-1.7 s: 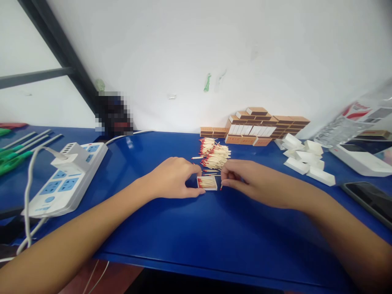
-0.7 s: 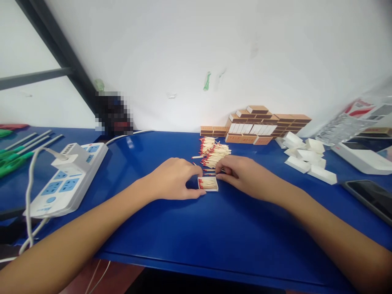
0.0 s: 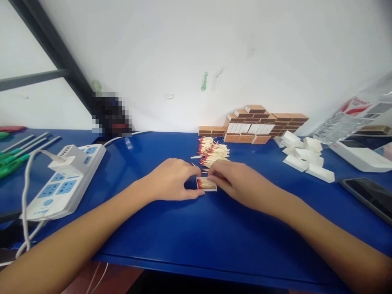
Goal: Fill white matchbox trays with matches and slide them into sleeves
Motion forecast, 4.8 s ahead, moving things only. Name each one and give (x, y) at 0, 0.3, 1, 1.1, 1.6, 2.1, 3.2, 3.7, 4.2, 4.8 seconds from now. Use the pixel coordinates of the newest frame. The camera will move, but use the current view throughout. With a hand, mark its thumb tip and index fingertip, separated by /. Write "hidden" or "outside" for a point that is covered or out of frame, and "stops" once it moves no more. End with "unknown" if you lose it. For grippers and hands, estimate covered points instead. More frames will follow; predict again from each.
right hand: (212, 177)/(214, 181) (212, 173)/(212, 174) (220, 171)/(223, 175) (220, 169)/(224, 173) (218, 170)/(221, 174) (215, 176)/(218, 179) (214, 172)/(214, 172) (218, 171)/(220, 174) (213, 178)/(215, 180) (214, 179)/(216, 184)

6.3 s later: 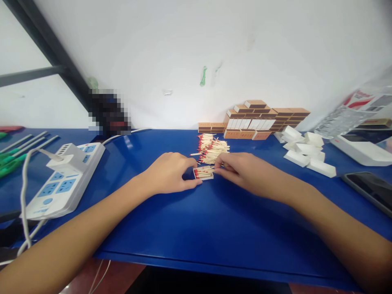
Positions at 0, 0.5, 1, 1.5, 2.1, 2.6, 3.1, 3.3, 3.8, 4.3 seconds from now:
white matchbox tray: (203, 173) (206, 178) (207, 177) (208, 177) (207, 178) (209, 182) (209, 181) (209, 183) stops
left hand: (201, 181)/(195, 172) (203, 186)/(196, 178) (204, 186)/(198, 177) (204, 185)/(199, 177) (203, 185)/(198, 177) (205, 189)/(194, 182) (205, 189)/(197, 180) (206, 192)/(198, 181) (202, 182)/(198, 180) (197, 176)/(197, 179)
right hand: (219, 170)/(221, 174) (214, 176)/(215, 178) (217, 174)/(218, 177) (217, 175)/(219, 177) (215, 175)/(217, 180) (209, 178)/(211, 181) (212, 176)/(212, 178) (209, 176)/(211, 178) (208, 178)/(211, 180) (210, 173)/(210, 174)

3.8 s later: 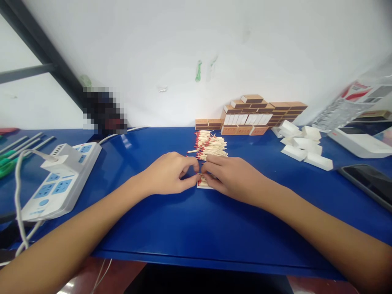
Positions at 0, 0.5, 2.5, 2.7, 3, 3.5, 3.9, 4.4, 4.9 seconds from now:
white matchbox tray: (206, 182) (206, 182) (209, 166) (205, 158) (203, 152) (202, 145) (203, 144) (203, 142) (201, 149)
orange-brown matchbox sleeve: (295, 105) (295, 105) (300, 102) (315, 84) (219, 139) (222, 136) (224, 137) (225, 136) (213, 142)
left hand: (198, 180)/(195, 177) (194, 173)/(194, 177) (203, 174)/(202, 164) (201, 167)/(198, 155) (199, 161)/(196, 149) (198, 153)/(195, 140) (198, 152)/(196, 138) (199, 151)/(196, 137) (202, 161)/(197, 142)
right hand: (205, 175)/(208, 177) (207, 170)/(207, 171) (305, 98)/(302, 104) (308, 86)/(301, 99) (221, 132)/(229, 144) (225, 131)/(233, 147) (227, 130)/(234, 150) (228, 130)/(235, 149) (220, 140)/(206, 137)

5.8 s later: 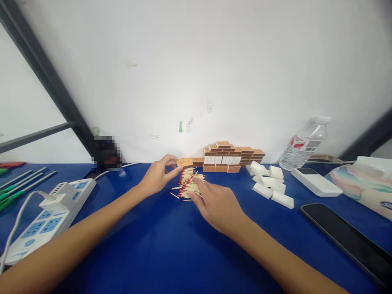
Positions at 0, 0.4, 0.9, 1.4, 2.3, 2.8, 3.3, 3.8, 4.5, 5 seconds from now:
orange-brown matchbox sleeve: (185, 163) (190, 153) (196, 156) stops
white matchbox tray: (258, 168) (258, 168) (258, 168) (236, 184) (191, 215) (194, 215) (194, 213) (195, 212) (193, 212) (193, 206)
left hand: (182, 169)/(180, 162) (188, 157)/(185, 152) (195, 159)/(193, 158) (180, 183)/(180, 182) (187, 225)/(188, 209) (187, 223)/(184, 214) (187, 222)/(186, 212) (187, 221)/(187, 210) (185, 220)/(186, 209) (185, 215)/(186, 203)
right hand: (191, 191)/(193, 184) (213, 173)/(213, 176) (205, 181)/(207, 184) (250, 159)/(252, 162) (191, 209)/(193, 212) (191, 188)/(195, 193) (194, 189)/(198, 194) (196, 188)/(200, 192) stops

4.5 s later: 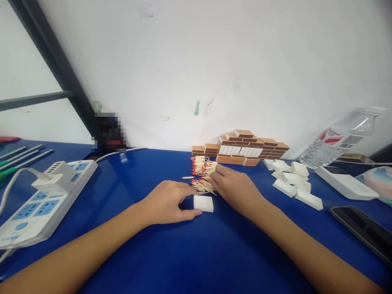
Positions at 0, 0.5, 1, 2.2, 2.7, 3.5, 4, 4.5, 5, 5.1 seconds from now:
white matchbox tray: (203, 203) (204, 198) (204, 199) (206, 204) (207, 207) (207, 208) (210, 223) stops
small bunch of red-tipped matches: (204, 175) (208, 174) (203, 198) (205, 204) (205, 208) (206, 211) (209, 227) stops
left hand: (200, 212)/(199, 201) (199, 207)/(199, 194) (200, 207)/(197, 194) (201, 213)/(199, 201) (202, 214)/(197, 206) (204, 218)/(196, 208) (204, 234)/(199, 219) stops
right hand: (214, 179)/(216, 184) (215, 178)/(216, 183) (206, 199)/(209, 206) (206, 200)/(209, 206) (205, 206)/(209, 211) (208, 196)/(213, 201) (204, 193)/(199, 188) (207, 185)/(208, 187) (205, 192)/(208, 197) (203, 193)/(207, 197)

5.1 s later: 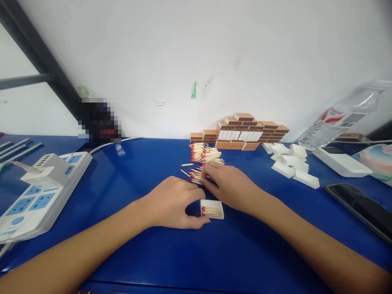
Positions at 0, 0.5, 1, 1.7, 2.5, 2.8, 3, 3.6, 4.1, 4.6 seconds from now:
white matchbox tray: (212, 209) (209, 201) (201, 187) (203, 188) (206, 194) (204, 190) stops
small bunch of red-tipped matches: (211, 212) (207, 203) (201, 189) hidden hidden hidden hidden hidden hidden hidden
small bunch of red-tipped matches: hidden (206, 176) (207, 174) (203, 186) (205, 193) (204, 189) stops
left hand: (206, 219)/(199, 206) (204, 210)/(197, 200) (198, 194)/(193, 186) (199, 197)/(193, 188) (203, 203)/(196, 192) (201, 199)/(195, 189) (200, 197)/(194, 188) (200, 197)/(194, 187) (200, 197)/(193, 188) (200, 198)/(190, 190)
right hand: (203, 180)/(207, 183) (206, 177)/(212, 180) (214, 174)/(219, 178) (216, 182)/(227, 184) (213, 177)/(218, 180) (213, 179)/(221, 183) (213, 177)/(218, 180) (217, 180)/(223, 186) (219, 181)/(224, 187) (208, 183)/(211, 189)

